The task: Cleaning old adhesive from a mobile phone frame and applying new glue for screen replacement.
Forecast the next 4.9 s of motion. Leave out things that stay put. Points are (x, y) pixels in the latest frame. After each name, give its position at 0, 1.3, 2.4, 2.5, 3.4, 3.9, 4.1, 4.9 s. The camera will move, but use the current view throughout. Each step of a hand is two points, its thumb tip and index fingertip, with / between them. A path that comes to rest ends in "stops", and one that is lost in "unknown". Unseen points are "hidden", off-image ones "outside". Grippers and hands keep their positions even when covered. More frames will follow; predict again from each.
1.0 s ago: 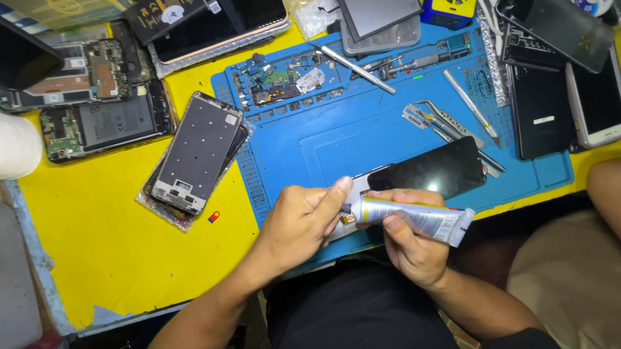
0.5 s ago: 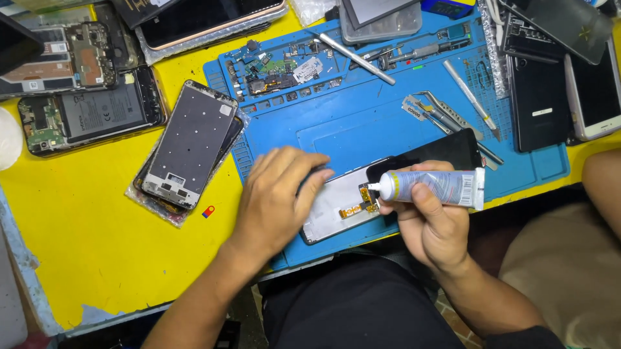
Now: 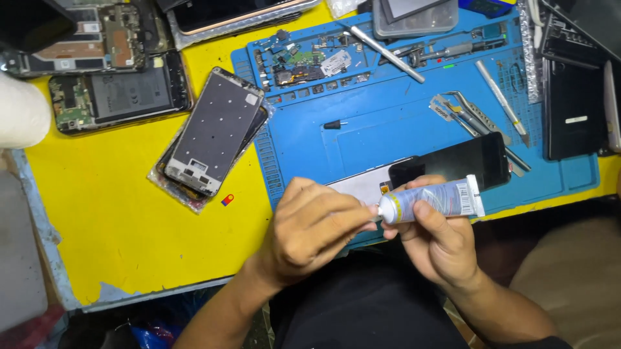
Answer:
silver and yellow glue tube: (431, 202) (396, 229) (375, 220) (373, 219) (370, 221) (372, 227) (370, 227) (374, 235)
left hand: (370, 226)/(374, 216) (320, 244)/(292, 220) (315, 218)/(275, 215) (316, 218)/(276, 214) (315, 216)/(277, 216) (312, 217)/(278, 216) stops
right hand: (421, 205)/(413, 185) (364, 228)/(367, 205) (356, 223)/(360, 201) (355, 222)/(358, 199) (353, 230)/(353, 204) (356, 238)/(354, 212) (355, 240)/(352, 213) (359, 243)/(352, 219)

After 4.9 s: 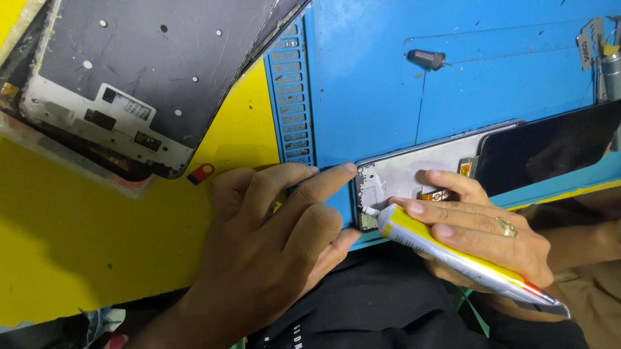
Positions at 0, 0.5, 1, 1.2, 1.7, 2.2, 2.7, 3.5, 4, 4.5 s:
silver and yellow glue tube: (468, 260) (466, 268) (464, 268) (463, 269) (469, 267) (478, 252) (498, 242) (462, 238) (460, 240) (471, 241)
left hand: (357, 217)/(321, 228) (348, 217)/(321, 230) (345, 216)/(318, 233) (346, 218)/(318, 233) (338, 215)/(334, 225) (341, 234)/(376, 204) (341, 239)/(373, 205) (381, 266)/(368, 203) (380, 261)/(372, 199) (372, 257)/(374, 201)
right hand: (423, 254)/(435, 232) (427, 272)/(433, 246) (426, 271)/(434, 247) (428, 275)/(431, 250) (432, 274)/(429, 245) (440, 262)/(424, 236) (447, 260)/(433, 224) (414, 229)/(428, 205) (415, 238)/(431, 203) (433, 246)/(445, 201)

